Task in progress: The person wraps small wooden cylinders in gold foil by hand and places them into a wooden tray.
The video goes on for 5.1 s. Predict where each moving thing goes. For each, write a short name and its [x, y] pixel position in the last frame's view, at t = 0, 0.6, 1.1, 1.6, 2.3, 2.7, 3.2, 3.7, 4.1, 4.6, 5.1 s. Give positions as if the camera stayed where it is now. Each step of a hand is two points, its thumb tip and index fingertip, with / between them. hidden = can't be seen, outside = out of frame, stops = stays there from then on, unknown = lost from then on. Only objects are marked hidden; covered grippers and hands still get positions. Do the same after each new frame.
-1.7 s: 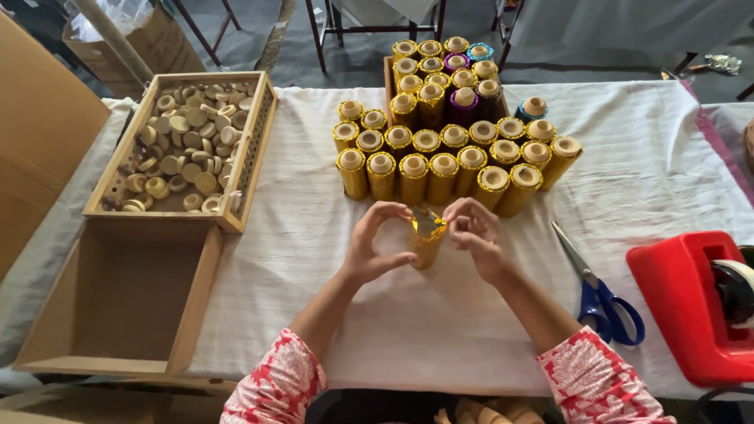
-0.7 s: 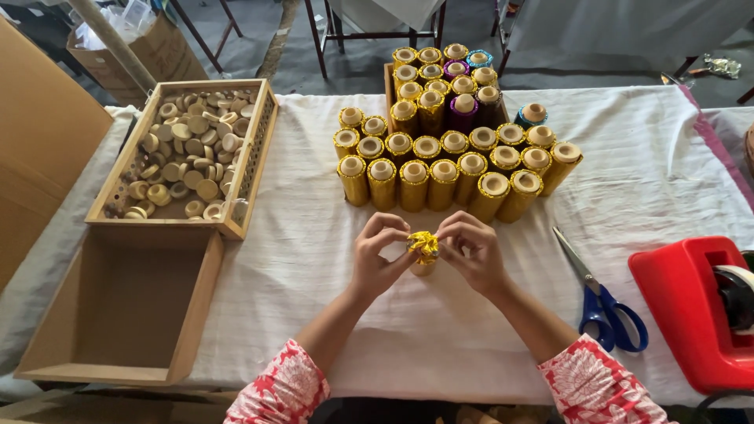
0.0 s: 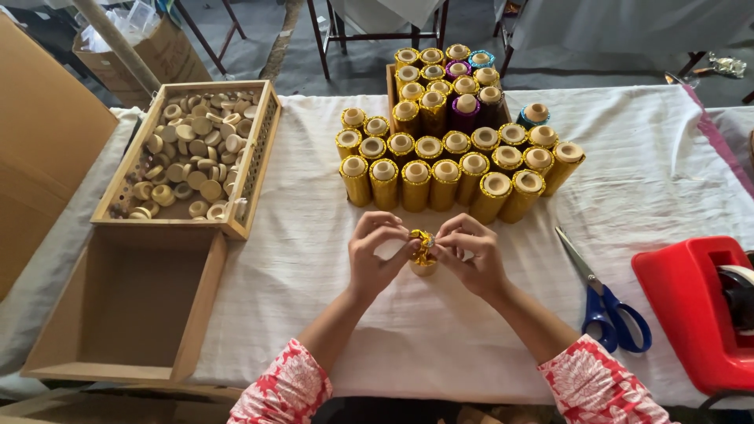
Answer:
left hand: [416, 241]/[408, 232] [418, 245]/[419, 233] [421, 252]/[422, 241] [411, 245]/[411, 234] [413, 246]/[414, 232] [338, 201]/[331, 190] [167, 187]/[137, 180] [205, 212]/[161, 187] [187, 209]/[176, 206] [209, 207]/[173, 212] [184, 164]/[167, 167]
right hand: [432, 248]/[432, 244] [437, 243]/[439, 238] [436, 260]/[435, 246] [423, 268]/[425, 249] [420, 270]/[423, 248] [409, 270]/[424, 255] stops

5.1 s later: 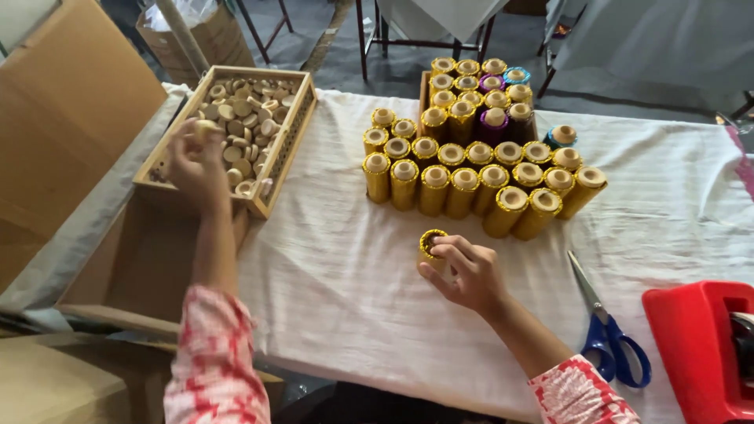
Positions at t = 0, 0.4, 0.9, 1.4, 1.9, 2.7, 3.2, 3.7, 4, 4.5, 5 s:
gold foil-wrapped cylinder: [432, 251] [431, 257] [438, 256] [434, 253] [434, 253] [437, 253] [436, 246] [453, 237] [463, 231] [459, 234] [480, 220]
round wooden cap: [207, 127] [431, 230] [439, 245] [438, 246] [439, 247] [441, 246] [440, 236] [460, 229] [475, 219] [459, 228] [484, 206]
left hand: [227, 135]/[212, 135] [437, 244]/[433, 214] [441, 265]/[443, 226] [451, 281]/[454, 237] [449, 276]/[452, 246] [445, 278]/[447, 241] [442, 276]/[441, 243] [438, 268]/[431, 233] [424, 252]/[422, 229] [442, 257]/[439, 217] [442, 261]/[444, 247]
right hand: [422, 265]/[438, 254] [440, 260]/[449, 242] [440, 257]/[445, 240] [451, 264]/[440, 239] [439, 265]/[438, 242] [427, 271]/[440, 242] [437, 267]/[441, 228] [446, 254]/[459, 224] [456, 242]/[472, 216] [447, 247]/[466, 221] [468, 229]/[489, 215]

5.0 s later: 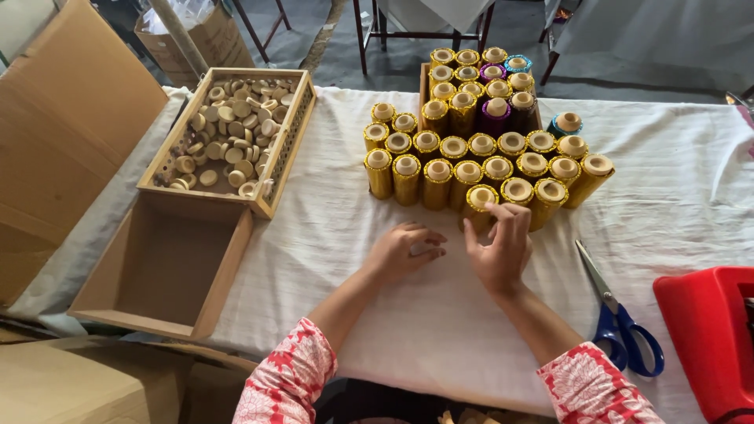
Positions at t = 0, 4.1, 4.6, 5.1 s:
right hand: [466, 221]/[487, 205] [397, 331]/[430, 330] [406, 300]/[428, 304] [415, 277]/[429, 286]

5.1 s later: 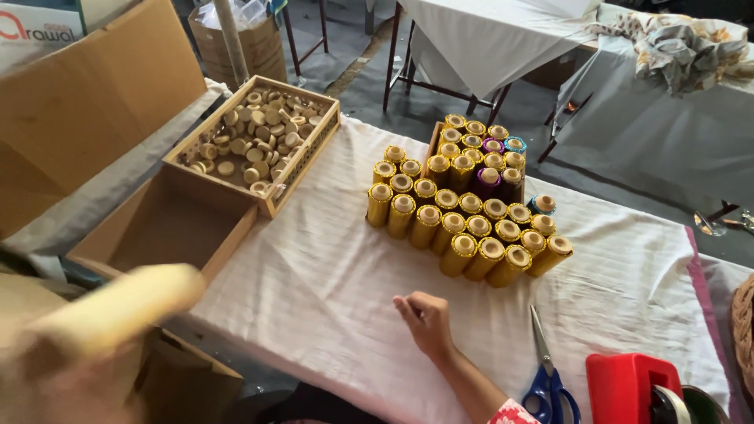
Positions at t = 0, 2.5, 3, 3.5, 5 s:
bare wooden cylinder: [115, 311] [417, 285] [417, 286] [417, 288] [423, 302]
right hand: [393, 301]/[404, 313] [395, 301]/[411, 270] [394, 302]/[411, 270] [395, 303]/[411, 273] [435, 273]/[442, 269]

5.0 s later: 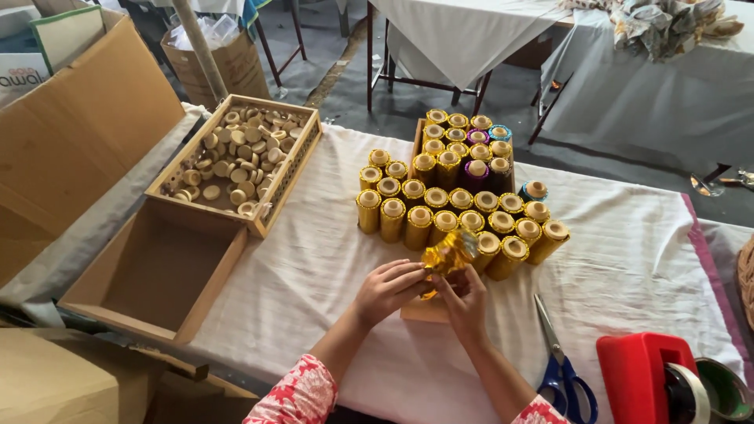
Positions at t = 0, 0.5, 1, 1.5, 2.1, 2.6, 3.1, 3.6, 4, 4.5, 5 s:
gold and silver foil sheet: [449, 257] [445, 256] [444, 258] [442, 252] [440, 249] [436, 251] [422, 247] [434, 253] [423, 248] [396, 250] [393, 248]
left hand: [422, 290]/[429, 282] [418, 280]/[419, 268] [421, 287]/[423, 253] [419, 278]/[426, 266] [415, 282]/[429, 268] [402, 261]/[405, 252] [387, 246]/[383, 232] [400, 255]/[400, 247] [380, 246]/[386, 234] [347, 243]/[357, 230] [363, 239]/[352, 219]
right hand: [437, 277]/[443, 271] [440, 273]/[440, 272] [449, 269]/[443, 263] [439, 275]/[434, 269] [424, 285]/[429, 266] [427, 287]/[431, 276] [453, 274]/[456, 262] [407, 303]/[423, 269] [412, 297]/[435, 278] [419, 290]/[435, 287] [400, 326]/[413, 291]

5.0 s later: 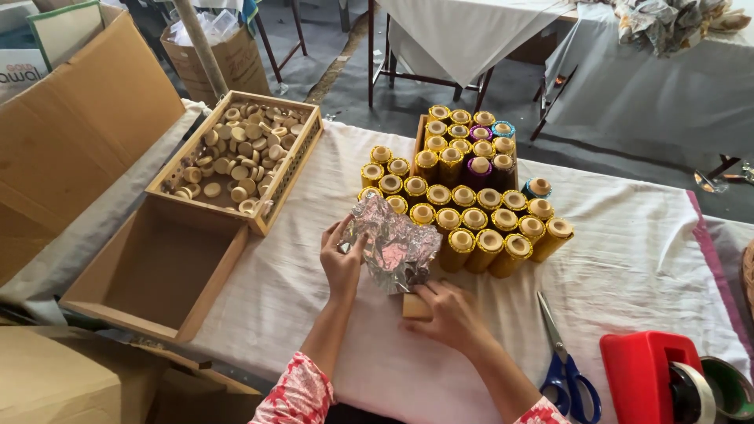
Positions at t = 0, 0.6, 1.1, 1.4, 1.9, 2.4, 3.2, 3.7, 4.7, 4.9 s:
bare wooden cylinder: [426, 307] [436, 308] [488, 292] [446, 312] [428, 328] [441, 321] [430, 293] [427, 299] [405, 312] [405, 313]
gold and silver foil sheet: [395, 245] [399, 256] [414, 304] [413, 313] [406, 290] [411, 299] [428, 304] [425, 299] [409, 283] [410, 283]
left hand: [364, 236]/[354, 216] [373, 250]/[372, 220] [402, 282]/[418, 256] [415, 291]/[428, 263] [397, 255]/[386, 215] [390, 251]/[369, 213] [401, 263]/[386, 224] [395, 252]/[388, 249] [390, 245]/[392, 228] [386, 244]/[390, 227]
right hand: [402, 323]/[416, 288] [429, 333]/[422, 301] [518, 288]/[474, 263] [456, 315]/[428, 286] [416, 339]/[413, 320] [425, 300]/[420, 300] [424, 311]/[423, 277] [433, 307]/[425, 267] [403, 323]/[407, 299] [405, 324]/[409, 300]

